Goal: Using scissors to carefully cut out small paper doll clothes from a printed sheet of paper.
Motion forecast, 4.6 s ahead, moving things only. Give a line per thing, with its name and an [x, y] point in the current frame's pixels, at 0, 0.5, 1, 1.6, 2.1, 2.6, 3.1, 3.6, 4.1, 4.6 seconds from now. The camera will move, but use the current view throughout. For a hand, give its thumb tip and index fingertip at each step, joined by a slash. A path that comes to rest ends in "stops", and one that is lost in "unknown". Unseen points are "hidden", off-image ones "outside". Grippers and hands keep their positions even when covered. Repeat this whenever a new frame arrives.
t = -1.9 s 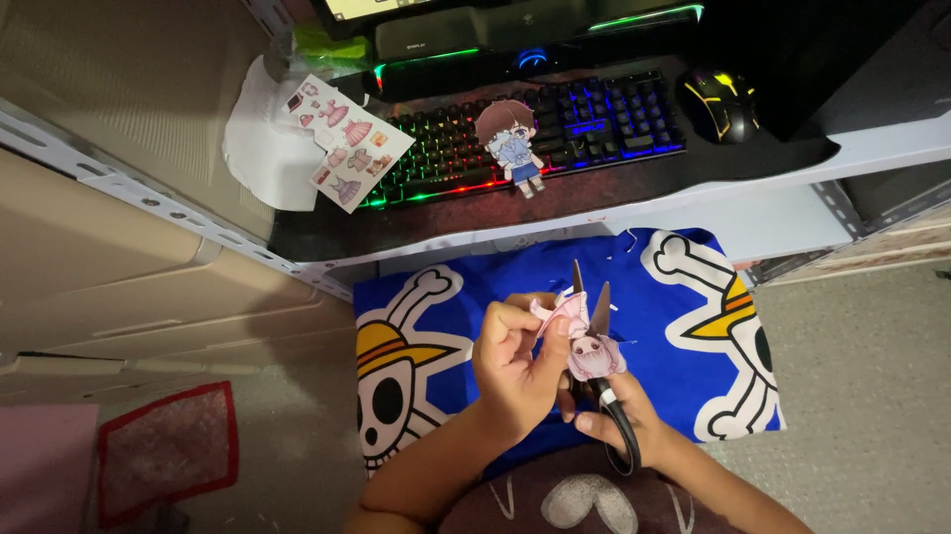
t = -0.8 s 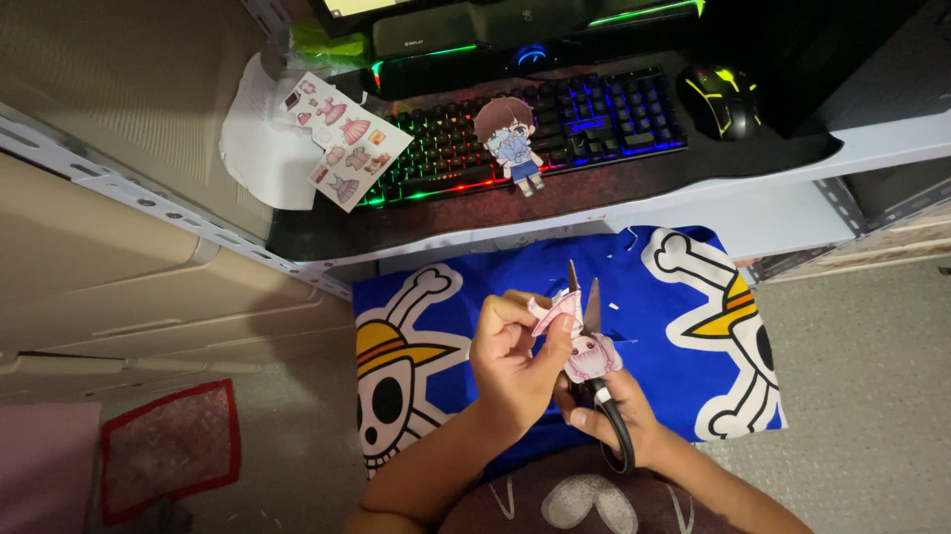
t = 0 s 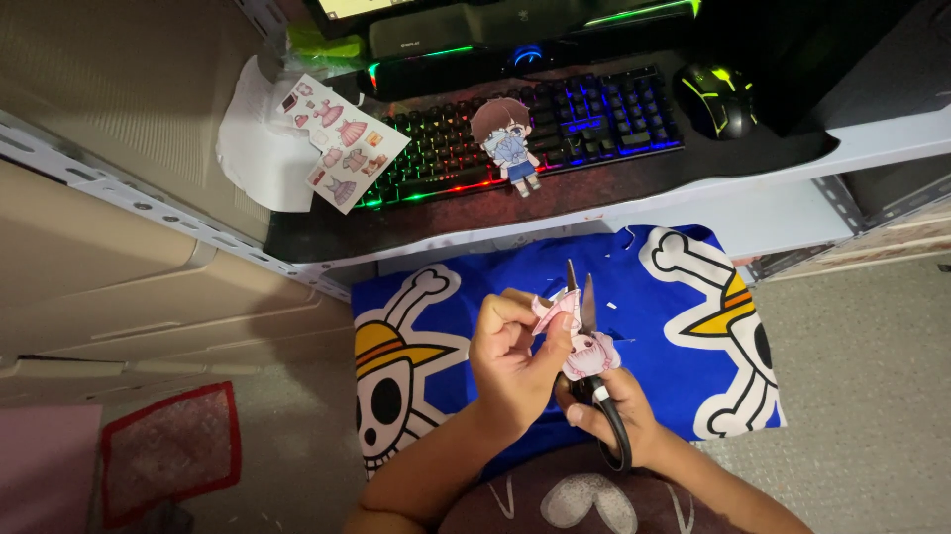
left hand: [566, 321]/[541, 327] [564, 318]/[539, 324] [564, 319]/[535, 319] [562, 321]/[530, 315] [566, 326]/[531, 329] [567, 324]/[542, 314] [568, 317]/[547, 313] [565, 315]/[547, 307] [569, 318]/[544, 319] [567, 320]/[551, 309]

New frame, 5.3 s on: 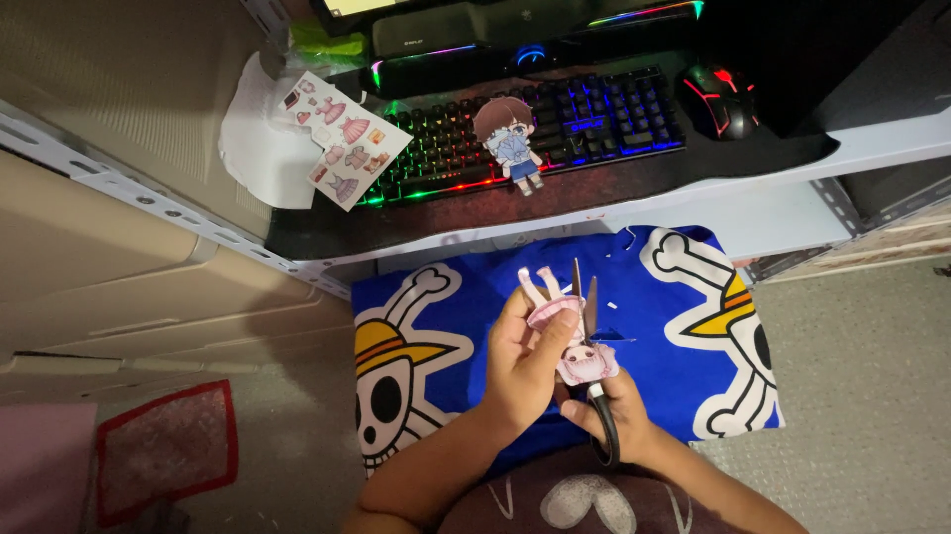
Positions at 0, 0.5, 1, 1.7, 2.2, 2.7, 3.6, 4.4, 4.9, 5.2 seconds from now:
black-handled scissors: [591, 369] [594, 368] [592, 367] [590, 365] [635, 316] [676, 295] [711, 289] [693, 276] [672, 287] [668, 292]
paper girl doll in pink dress: [568, 326] [575, 334] [572, 333] [573, 332] [576, 340] [584, 354] [590, 308] [571, 134] stops
left hand: [571, 315]/[568, 301] [572, 323]/[570, 325] [569, 320]/[565, 324] [569, 321]/[565, 326] [586, 347]/[570, 333] [588, 339]/[587, 333] [548, 320]/[548, 288] [552, 98]/[555, 102] [570, 250]/[543, 266] [586, 289]/[566, 290]
right hand: [564, 404]/[562, 360] [563, 405]/[555, 384] [560, 402]/[558, 382] [561, 400]/[564, 404] [599, 358]/[604, 328] [609, 344]/[635, 296] [633, 314]/[672, 278] [637, 303]/[659, 276] [631, 311]/[647, 286] [627, 314]/[643, 290]

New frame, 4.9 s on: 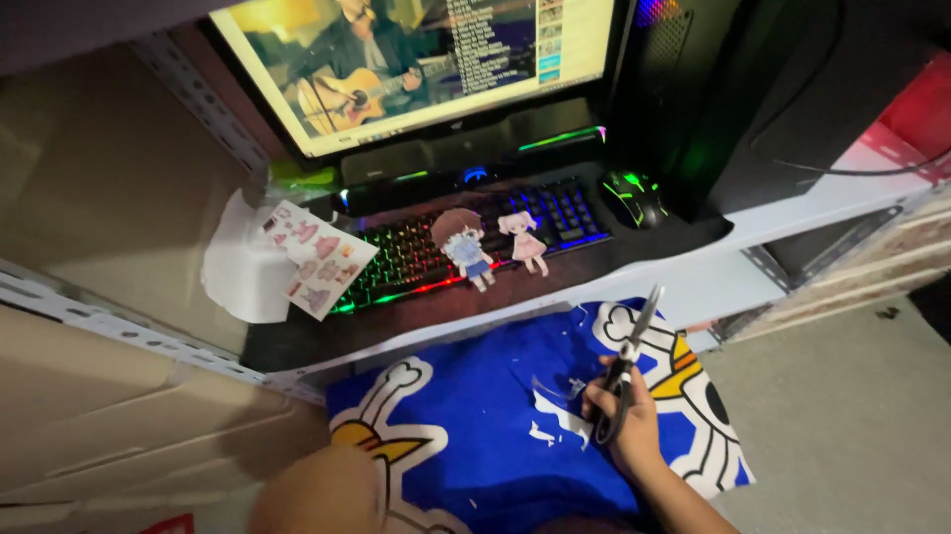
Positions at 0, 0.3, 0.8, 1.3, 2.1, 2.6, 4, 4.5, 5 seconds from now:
black-handled scissors: [624, 362] [622, 366] [633, 382] [656, 374] [703, 347] [766, 375] [639, 368] [614, 430] [537, 463]
printed sheet of doll clothes: [318, 257] [318, 257] [318, 257] [318, 257] [318, 257] [318, 257] [315, 250] [384, 270] [468, 281]
left hand: [515, 346]/[494, 361] [532, 379]/[516, 381] [503, 416]/[492, 401] [554, 451]/[541, 419] [613, 337]/[614, 339] [588, 381]/[600, 375] [299, 285]/[292, 266] [390, 371]/[362, 344] [449, 415]/[424, 386]
right hand: [591, 389]/[603, 363] [589, 392]/[600, 367] [596, 407]/[608, 379] [637, 395]/[627, 366] [690, 366]/[700, 344] [729, 411]/[737, 373] [621, 392]/[638, 356] [601, 480]/[581, 418] [549, 526]/[511, 460]

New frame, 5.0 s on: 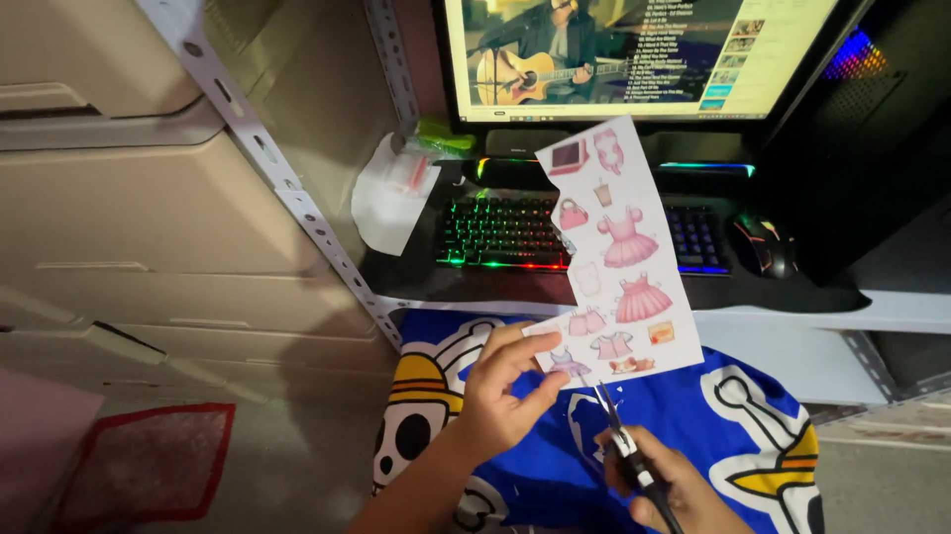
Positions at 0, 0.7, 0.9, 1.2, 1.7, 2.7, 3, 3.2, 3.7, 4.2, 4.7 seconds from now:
black-handled scissors: [627, 449] [625, 447] [625, 447] [624, 440] [623, 436] [599, 440] [594, 437] [587, 438] [601, 426] [595, 414] [581, 406]
printed sheet of doll clothes: [623, 260] [636, 274] [632, 273] [623, 298] [618, 291] [608, 306] [596, 307] [584, 305] [597, 323] [598, 335] [592, 327]
left hand: [562, 375]/[552, 340] [569, 389]/[566, 359] [569, 392]/[566, 357] [573, 391]/[569, 345] [571, 391]/[566, 339] [548, 386]/[549, 347] [525, 389]/[529, 349] [512, 390]/[519, 349] [508, 402]/[533, 365] [499, 404]/[532, 372] [486, 400]/[525, 361]
right hand: [635, 505]/[594, 443] [620, 495]/[595, 435] [622, 496]/[596, 437] [627, 496]/[597, 443] [624, 493]/[602, 446] [604, 494]/[579, 453] [599, 492]/[578, 450] [588, 488]/[570, 453] [617, 479]/[592, 435] [609, 471]/[587, 432] [595, 459]/[576, 418]

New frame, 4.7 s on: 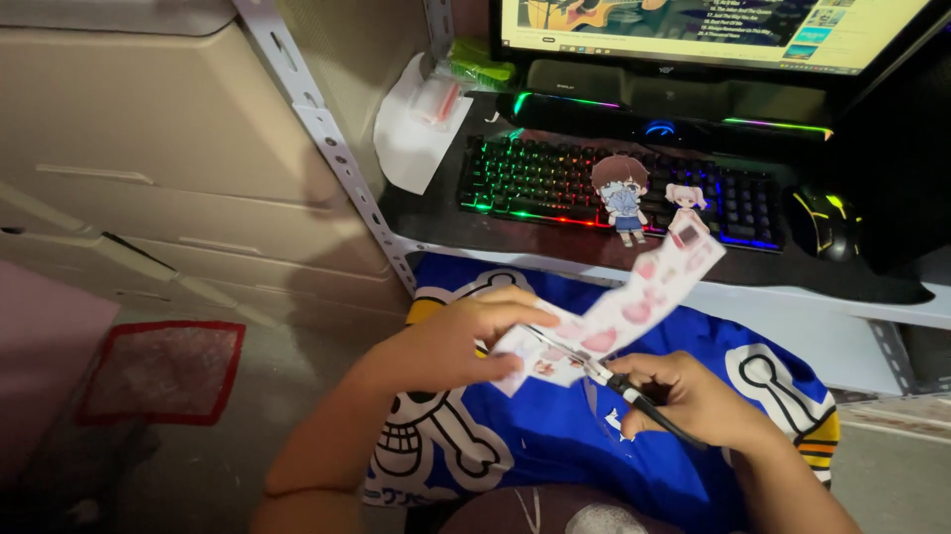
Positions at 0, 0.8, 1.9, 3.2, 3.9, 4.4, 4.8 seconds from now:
black-handled scissors: [605, 375] [703, 396] [647, 395] stops
printed sheet of doll clothes: [639, 300] [473, 143] stops
small paper piece with purple dress: [519, 357] [469, 229] [624, 341] stops
left hand: [513, 363]/[558, 327] [462, 236]/[457, 209] [630, 363]/[608, 336] [629, 359]/[607, 335] [628, 358]/[606, 336] [627, 358]/[607, 332] [627, 356]/[609, 328]
right hand: [614, 430]/[597, 386] [709, 453]/[669, 399] [664, 461]/[614, 372] [670, 453]/[613, 364] [665, 453]/[614, 367] stops

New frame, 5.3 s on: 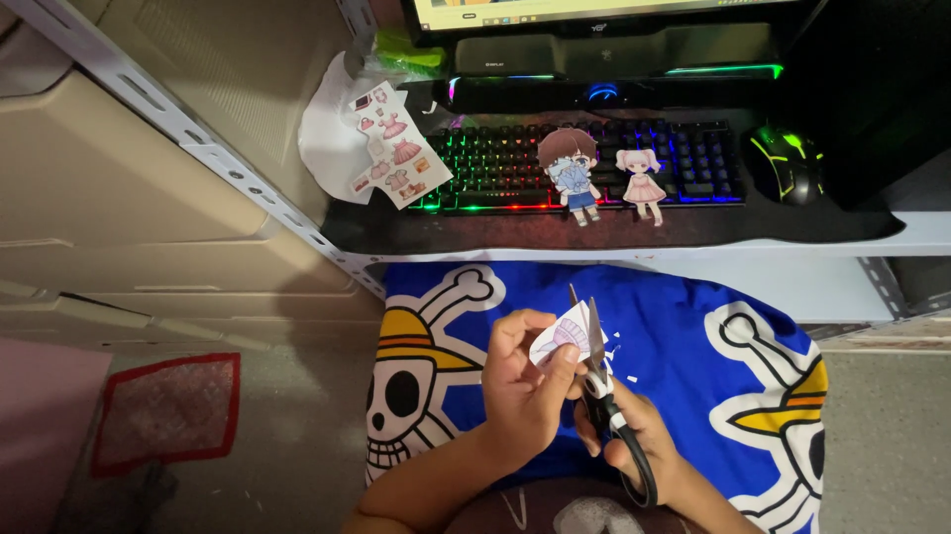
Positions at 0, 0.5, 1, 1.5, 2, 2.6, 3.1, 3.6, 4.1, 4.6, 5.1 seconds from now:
black-handled scissors: [599, 386] [599, 388] [598, 388] [598, 390] [597, 391] [597, 389] [596, 389] [595, 391] [596, 392] [597, 394] [622, 414]
small paper piece with purple dress: [563, 335] [561, 337] [559, 339] [560, 341] [561, 345] [560, 344] [557, 344] [555, 345] [555, 347] [553, 349] [572, 363]
left hand: [571, 352]/[553, 326] [569, 353]/[553, 327] [566, 351]/[552, 326] [566, 352]/[557, 324] [566, 355]/[557, 326] [567, 354]/[556, 327] [565, 353]/[556, 324] [562, 353]/[555, 324] [561, 352]/[556, 324] [559, 352]/[558, 323] [578, 367]/[582, 339]
right hand: [617, 453]/[571, 373] [612, 454]/[568, 389] [610, 454]/[569, 397] [613, 457]/[569, 402] [610, 459]/[567, 374] [608, 457]/[566, 380] [604, 456]/[567, 398] [606, 457]/[568, 402] [605, 457]/[571, 406] [605, 460]/[571, 408] [624, 477]/[597, 426]

